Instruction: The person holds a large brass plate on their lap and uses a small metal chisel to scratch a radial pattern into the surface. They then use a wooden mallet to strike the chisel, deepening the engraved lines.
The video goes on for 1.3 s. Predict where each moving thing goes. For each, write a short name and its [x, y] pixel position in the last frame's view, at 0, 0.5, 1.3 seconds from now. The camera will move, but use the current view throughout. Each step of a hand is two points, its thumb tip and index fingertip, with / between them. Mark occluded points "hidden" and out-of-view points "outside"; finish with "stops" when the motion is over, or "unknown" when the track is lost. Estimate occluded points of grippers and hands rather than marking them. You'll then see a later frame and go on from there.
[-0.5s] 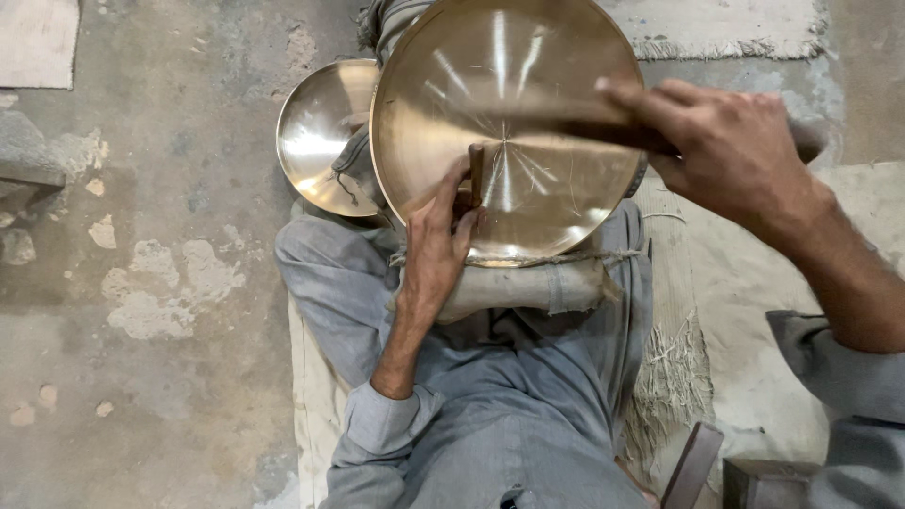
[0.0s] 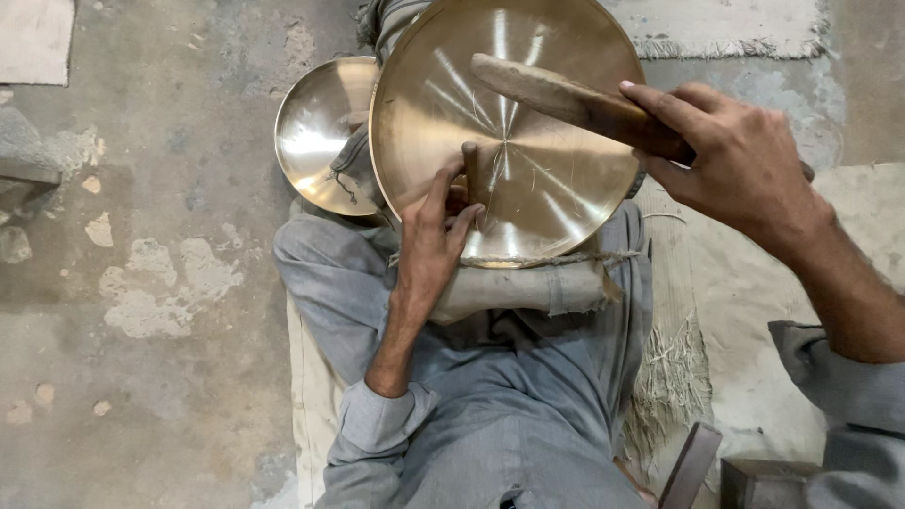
long wooden mallet stick: [636, 124] [632, 127] [628, 143]
right hand: [642, 157]/[631, 87] [634, 158]/[623, 88] [633, 161]/[603, 113]

